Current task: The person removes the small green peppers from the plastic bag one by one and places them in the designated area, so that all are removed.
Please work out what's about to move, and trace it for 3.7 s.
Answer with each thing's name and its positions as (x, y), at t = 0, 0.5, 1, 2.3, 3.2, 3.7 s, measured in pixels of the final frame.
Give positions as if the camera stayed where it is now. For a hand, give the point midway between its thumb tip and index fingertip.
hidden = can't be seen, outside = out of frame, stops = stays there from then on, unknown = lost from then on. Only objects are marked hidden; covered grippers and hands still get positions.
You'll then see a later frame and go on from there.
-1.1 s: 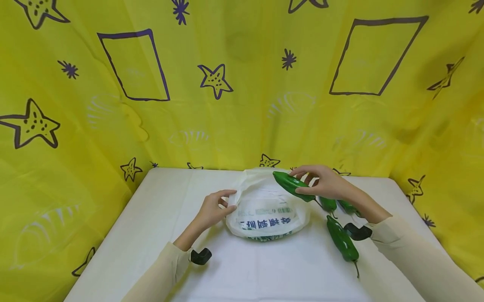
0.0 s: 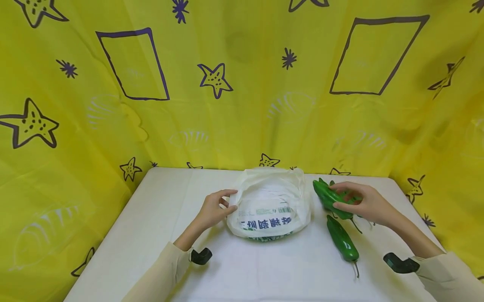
small green pepper: (332, 200) (350, 212) (358, 225) (363, 237) stops
left hand: (240, 201) (241, 201) (241, 201) (241, 200) (241, 199) (227, 194)
right hand: (336, 199) (355, 209) (363, 222) (366, 235) (369, 233) (376, 223)

